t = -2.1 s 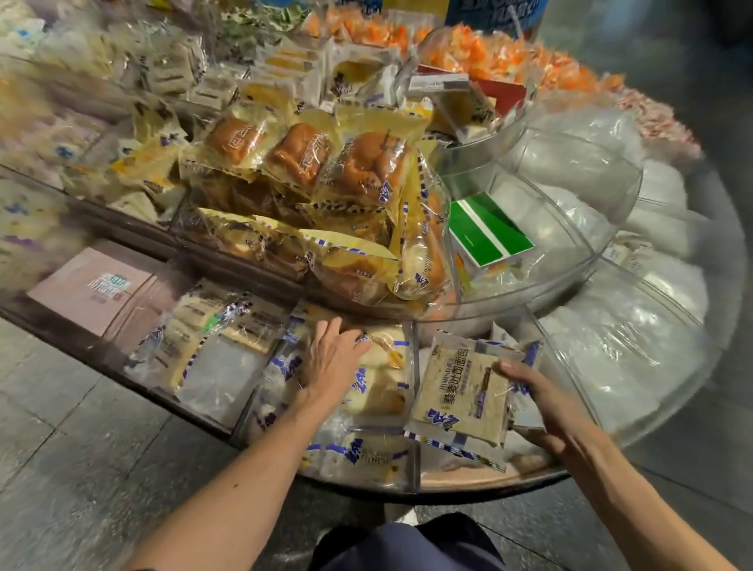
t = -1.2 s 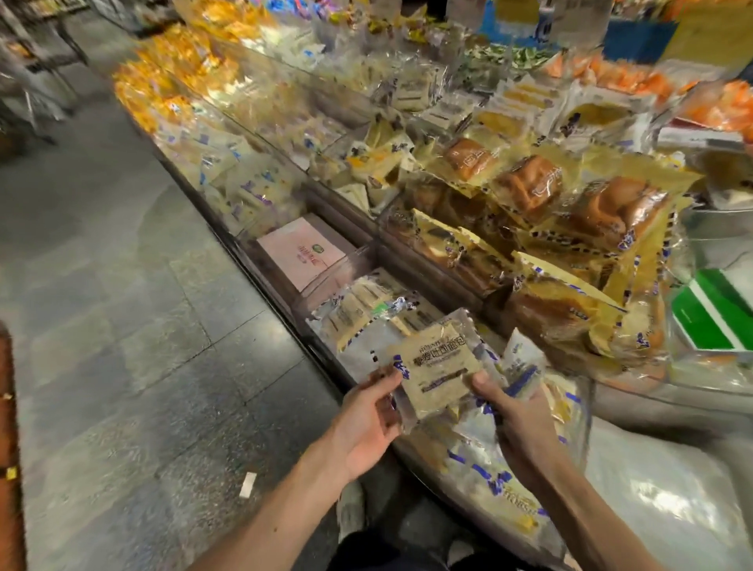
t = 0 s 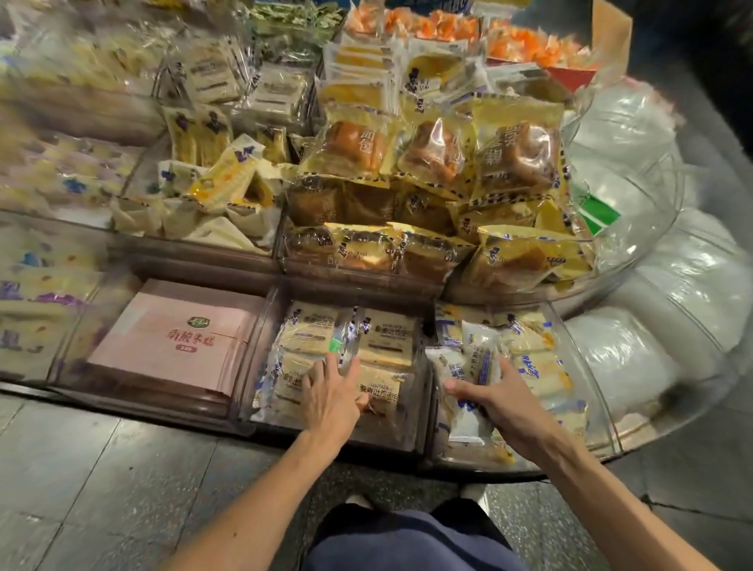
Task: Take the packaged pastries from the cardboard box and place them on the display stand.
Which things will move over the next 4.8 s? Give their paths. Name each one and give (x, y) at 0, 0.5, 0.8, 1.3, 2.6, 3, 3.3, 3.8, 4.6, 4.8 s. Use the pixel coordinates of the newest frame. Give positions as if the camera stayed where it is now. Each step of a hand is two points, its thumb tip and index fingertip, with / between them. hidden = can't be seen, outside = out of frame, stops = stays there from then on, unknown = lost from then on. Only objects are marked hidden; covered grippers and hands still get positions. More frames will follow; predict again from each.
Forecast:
small white pastry packet: (447, 371) (443, 374) (469, 382) (593, 376) (752, 204) (719, 198) (684, 197) stops
small white pastry packet: (475, 379) (474, 379) (538, 384) (652, 385) outside outside outside (752, 176) (702, 224) (679, 229)
left hand: (364, 388)/(353, 353) (456, 377)/(445, 372) (464, 368)/(457, 360) (582, 361)/(559, 356) (749, 211)/(735, 202) (720, 203)/(716, 200) (691, 204)/(682, 205) (721, 172)/(710, 184) (722, 227)/(709, 214) (702, 237)/(693, 230)
right hand: (445, 391)/(457, 361) (444, 413)/(453, 371) (509, 410)/(502, 383) (626, 419)/(617, 393) outside outside outside outside outside/(735, 190) outside/(740, 196)

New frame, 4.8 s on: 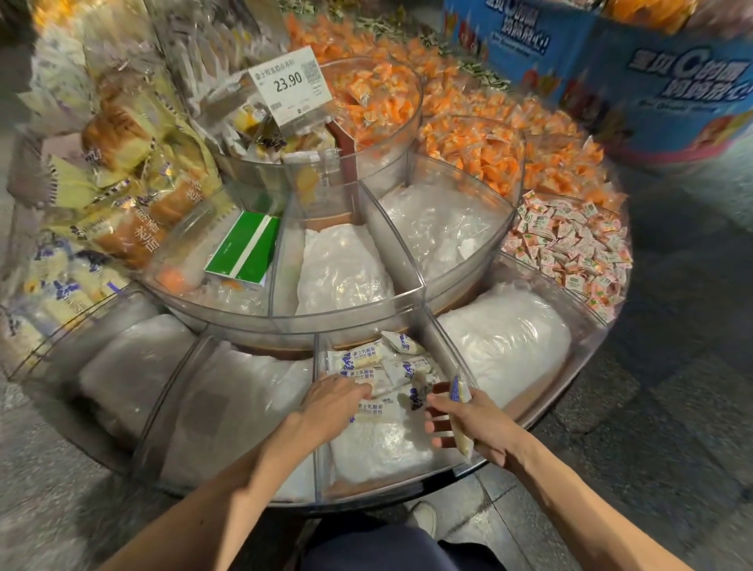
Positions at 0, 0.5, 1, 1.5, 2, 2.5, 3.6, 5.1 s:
small white pastry packet: (461, 412) (465, 409) (439, 440) (416, 422) (428, 420) (419, 404) hidden hidden
left hand: (346, 399)/(366, 394) (366, 389)/(372, 373) (424, 398)/(416, 400) (410, 439)/(407, 421) (419, 434)/(418, 424) (385, 415)/(375, 424) outside outside
right hand: (426, 401)/(426, 407) (442, 374)/(429, 394) (418, 371)/(389, 437) (425, 427)/(433, 409) (457, 420)/(442, 409) (416, 426)/(426, 411) outside outside

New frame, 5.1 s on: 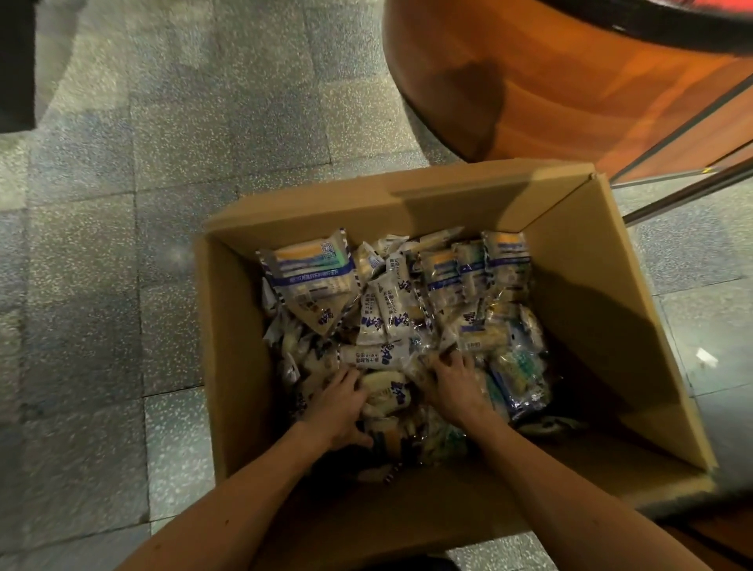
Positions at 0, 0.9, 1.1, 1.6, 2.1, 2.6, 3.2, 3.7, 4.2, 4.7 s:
square toast packet with blue stripe: hidden (364, 366) (382, 370) (509, 411) outside hidden hidden hidden outside outside
small white pastry packet: hidden (459, 343) (473, 342) (596, 476) outside hidden hidden hidden hidden outside
left hand: (373, 438)/(367, 382) (355, 370)/(336, 353) (373, 370)/(353, 346) (504, 394)/(483, 355) unknown
right hand: (422, 388)/(428, 354) (447, 368)/(463, 345) (464, 372)/(478, 341) (595, 461)/(585, 439) outside unknown

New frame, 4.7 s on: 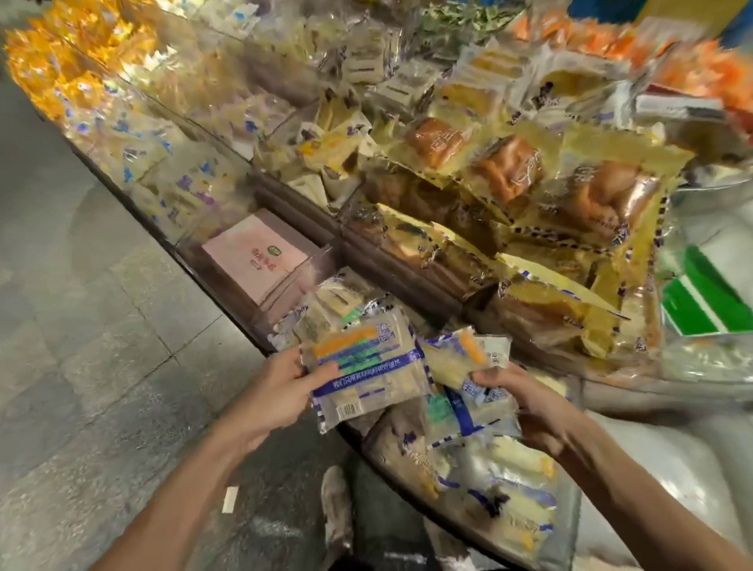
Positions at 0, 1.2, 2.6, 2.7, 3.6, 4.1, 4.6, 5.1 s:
square toast packet with blue stripe: (367, 367) (349, 293) stops
square toast packet with blue stripe: (465, 406) (375, 365) (410, 385) (394, 371) (332, 297) (360, 313) (379, 308) (379, 308)
small white pastry packet: (449, 363) (398, 336) (359, 347) (341, 350) (297, 303) (341, 348) (375, 357) (346, 348)
small white pastry packet: hidden hidden hidden hidden (383, 342) (414, 353) (416, 353) (401, 340)
small white pastry packet: (494, 353) hidden hidden hidden (405, 369) (436, 388) (440, 384) (429, 374)
left hand: (339, 364)/(338, 352) (347, 296)/(351, 286) (360, 369)/(381, 343) (345, 391)/(368, 338) (327, 299)/(327, 296) (365, 328)/(363, 334) (392, 338)/(388, 344) (377, 325)/(369, 333)
right hand: (462, 367)/(461, 371) (385, 355)/(426, 367) (439, 375)/(424, 374) (419, 363)/(407, 362) (397, 327)/(392, 333) (434, 347)/(419, 346) (439, 344)/(420, 344) (431, 333)/(408, 334)

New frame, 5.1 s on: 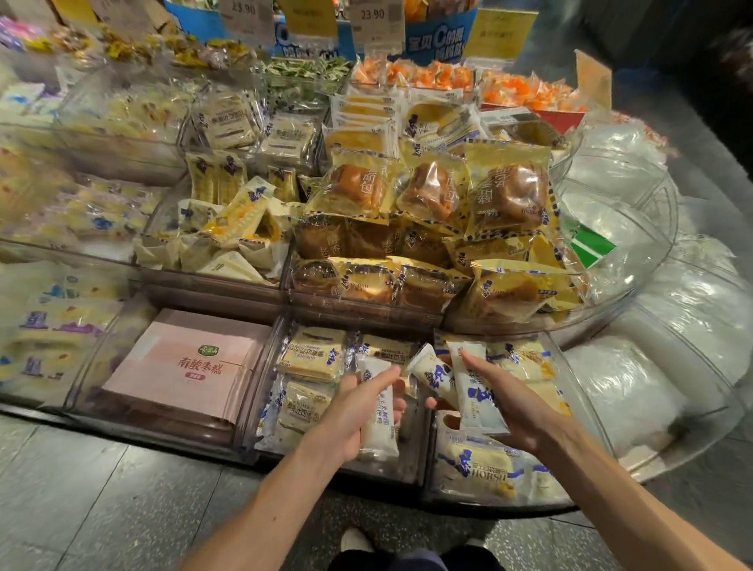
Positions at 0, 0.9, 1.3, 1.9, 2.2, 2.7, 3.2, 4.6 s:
small white pastry packet: (379, 410) outside outside outside (745, 238) (729, 236) stops
small white pastry packet: (432, 372) outside outside outside outside outside outside hidden
small white pastry packet: (475, 389) outside outside outside outside outside outside outside
left hand: (406, 370)/(386, 383) outside outside outside (727, 235)/(722, 237) (717, 223)/(697, 227) (752, 210)/(738, 210) (749, 200)/(737, 205)
right hand: (459, 353)/(432, 364) outside outside outside outside outside outside/(740, 196) outside

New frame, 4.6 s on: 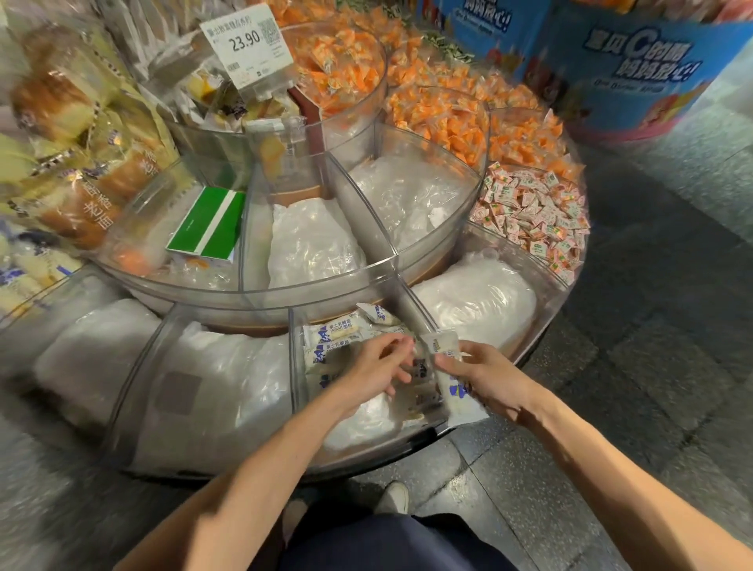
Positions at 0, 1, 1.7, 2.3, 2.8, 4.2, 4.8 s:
small white pastry packet: (455, 379) (356, 418) hidden hidden hidden hidden hidden
left hand: (412, 343)/(416, 344) (327, 435)/(330, 441) (241, 386)/(224, 408) unknown
right hand: (435, 358)/(432, 360) (396, 440)/(380, 431) (297, 397)/(291, 388) outside unknown

